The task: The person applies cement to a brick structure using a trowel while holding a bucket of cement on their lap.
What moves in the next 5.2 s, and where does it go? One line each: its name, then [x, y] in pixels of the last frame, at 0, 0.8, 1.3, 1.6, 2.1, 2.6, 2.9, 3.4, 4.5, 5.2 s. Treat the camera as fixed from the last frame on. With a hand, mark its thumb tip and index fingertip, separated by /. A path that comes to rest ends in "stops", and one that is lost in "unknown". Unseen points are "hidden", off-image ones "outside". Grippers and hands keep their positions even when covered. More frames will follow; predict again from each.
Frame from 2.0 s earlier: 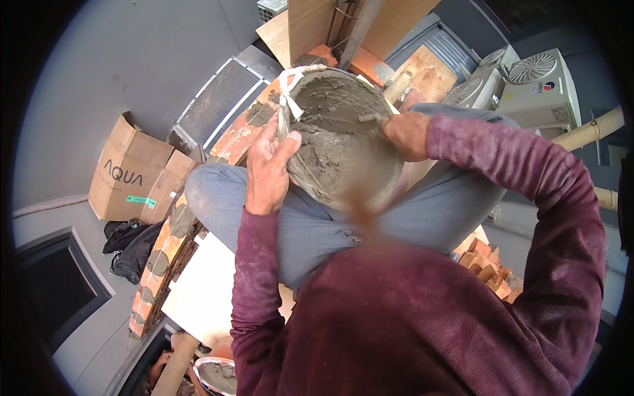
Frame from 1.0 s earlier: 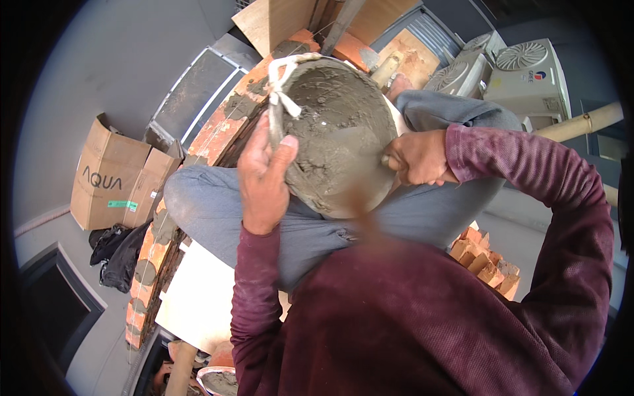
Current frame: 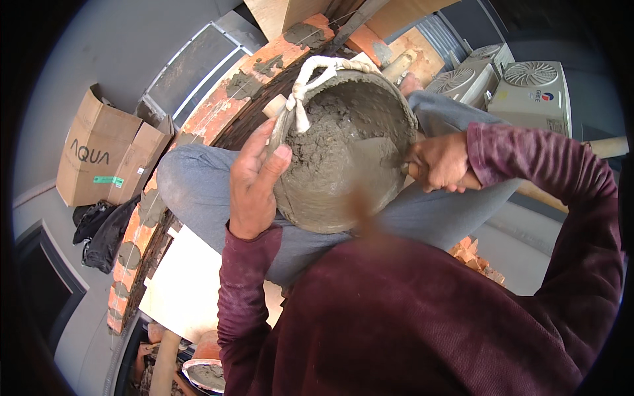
cement bucket with white rope handle: [340, 147] [330, 143] [337, 126] [349, 127] [350, 130] [368, 114] [372, 92] [337, 115] [346, 140] [335, 119]
cement-coated trowel with wooden handle: [394, 164] [374, 192] [384, 177] [394, 123] [377, 128] [404, 100] [394, 102] [364, 121] [380, 178] [357, 115]
left hand: [287, 149]/[282, 120] [268, 133]/[266, 111] [279, 118]/[273, 98] [293, 108]/[285, 86] [293, 111]/[290, 90] [326, 73]/[322, 60] [335, 58]/[326, 46] [294, 88]/[296, 72] [289, 117]/[288, 96] [277, 78]/[280, 66]
right hand: [429, 188]/[429, 181] [399, 218]/[399, 215] [431, 173]/[406, 186] [424, 146]/[417, 134] [400, 136]/[414, 131] [426, 99]/[414, 83] [415, 94]/[429, 97] [406, 136]/[401, 125] [400, 196]/[403, 192] [396, 145]/[389, 130]

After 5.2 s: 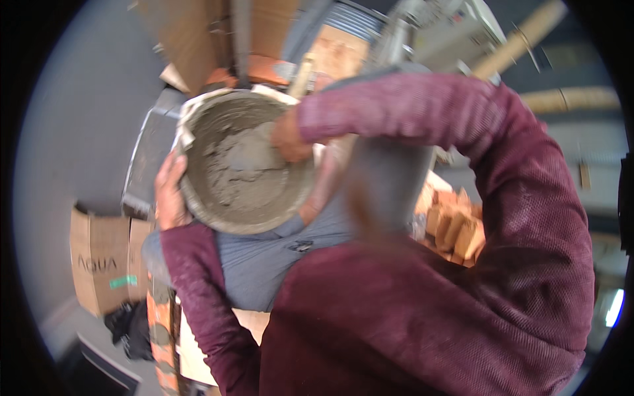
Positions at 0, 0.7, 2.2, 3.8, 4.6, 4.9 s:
cement bucket with white rope handle: [246, 160] hidden [226, 169] [232, 160] stops
green water bucket with a spare trowel inside: [389, 363] [389, 363] [459, 353] [275, 16] [255, 31] [250, 38]
right hand: [313, 151]/[299, 142] [530, 301]/[525, 304] [475, 351]/[471, 342] outside outside outside

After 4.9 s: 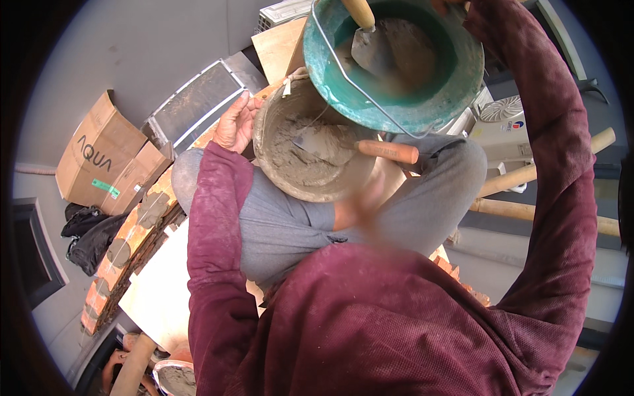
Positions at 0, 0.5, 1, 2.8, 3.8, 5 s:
cement bucket with white rope handle: [313, 141] [318, 146] [291, 138] [335, 149] [342, 153] [343, 145]
cement-coated trowel with wooden handle: [355, 147] [355, 147] [355, 147] [355, 147] [370, 148] [391, 117]
green water bucket with a spare trowel inside: [394, 59] [396, 67] [471, 78] [511, 340] hidden hidden
left hand: [242, 91]/[263, 103] [231, 94]/[260, 100] [220, 95]/[253, 100] [289, 113]/[293, 103] [311, 128]/[308, 108] [309, 119]/[310, 106]
right hand: [439, 11]/[426, 7] [439, 10]/[432, 3] [532, 80]/[530, 81] [564, 263]/[569, 245] [402, 176]/[389, 161] [420, 153]/[406, 132]

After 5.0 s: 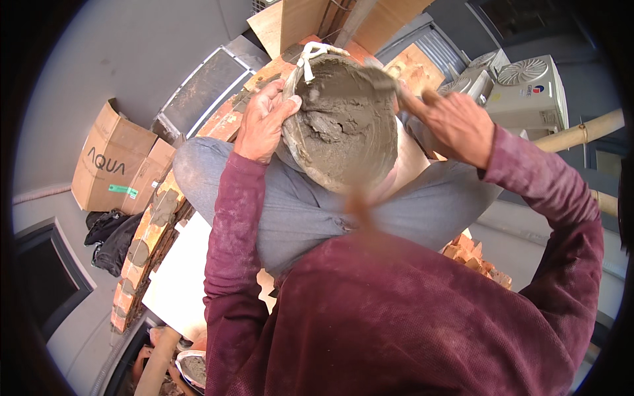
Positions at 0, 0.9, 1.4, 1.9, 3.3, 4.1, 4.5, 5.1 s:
cement bucket with white rope handle: [340, 123] [350, 140] [334, 144] [324, 131] [352, 126] [358, 125] [344, 126] [345, 126]
cement-coated trowel with wooden handle: [391, 86] [386, 121] [374, 173] [351, 152] [391, 116] [404, 95] [363, 160] [371, 167]
left hand: [296, 99]/[299, 84] [319, 122]/[315, 95] [288, 131]/[287, 106] [270, 122]/[268, 99] [330, 132]/[316, 108] [330, 121]/[316, 98] [301, 127]/[293, 116] [305, 131]/[300, 123]
right hand: [430, 124]/[413, 102] [429, 139]/[413, 134] [413, 187]/[398, 186] [380, 146]/[358, 158] [427, 132]/[416, 109] [442, 119]/[433, 102] [389, 169]/[380, 161] [405, 177]/[395, 169]

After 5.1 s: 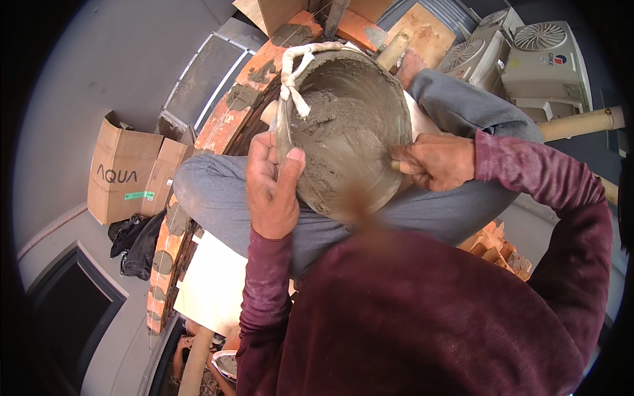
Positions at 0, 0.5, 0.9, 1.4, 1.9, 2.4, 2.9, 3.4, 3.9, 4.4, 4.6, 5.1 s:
cement bucket with white rope handle: [344, 134] [331, 134] [319, 123] [304, 121] [304, 121] [304, 121] [304, 121] [314, 129] [351, 135] [333, 119] [324, 120] [311, 118]
cement-coated trowel with wooden handle: [381, 161] [378, 157] [395, 116] [309, 18] [264, 32] [254, 47] [373, 31] [358, 108] [384, 160] [390, 137] [394, 113] [321, 9]
left hand: [297, 152]/[291, 139] [271, 149]/[268, 134] [251, 136]/[251, 123] [208, 116]/[228, 138] [195, 64]/[233, 72] [208, 63]/[244, 76] [213, 45]/[225, 57] [247, 106]/[254, 93] [300, 117]/[298, 94] [263, 117]/[263, 96] [254, 112]/[259, 94] [209, 38]/[242, 47]
right hand: [419, 176]/[408, 166] [428, 169]/[417, 165] [454, 123]/[440, 121] [394, 3]/[373, 1] [323, 20]/[305, 22] [295, 34]/[280, 35] [464, 38]/[435, 18] [407, 124]/[397, 103] [413, 171]/[411, 166] [435, 150]/[421, 143] [457, 123]/[439, 115] [377, 8]/[375, 9]

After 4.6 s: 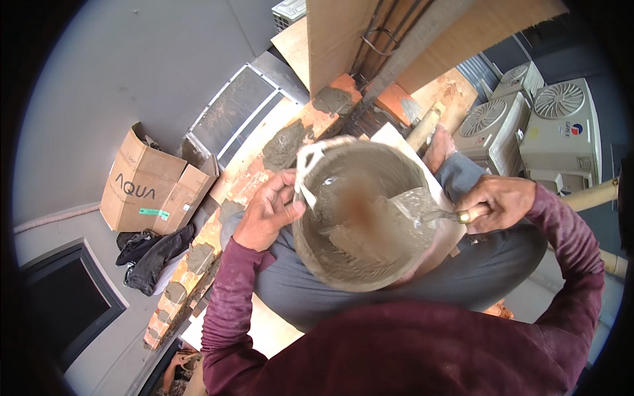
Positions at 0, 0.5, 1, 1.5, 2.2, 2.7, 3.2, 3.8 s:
cement bucket with white rope handle: [365, 215] [353, 210] [353, 210] [353, 210] [353, 210] [353, 210] [371, 215] [404, 248]
cement-coated trowel with wooden handle: [426, 214] [374, 92] [327, 102] [384, 120] [422, 111] [393, 190] [396, 218] [424, 242]
left hand: [304, 203]/[308, 180] [253, 86]/[283, 100] [264, 86]/[301, 107] [280, 86]/[305, 105] [313, 84]/[296, 79] [437, 263]/[441, 215] [324, 200]/[321, 190] [384, 247]/[370, 231]
right hand: [477, 229]/[464, 220] [428, 103]/[424, 101] [369, 107]/[355, 94] [422, 130]/[425, 125] [470, 130]/[470, 127] [503, 220]/[491, 198] [442, 237]/[436, 220] [443, 261]/[445, 257]

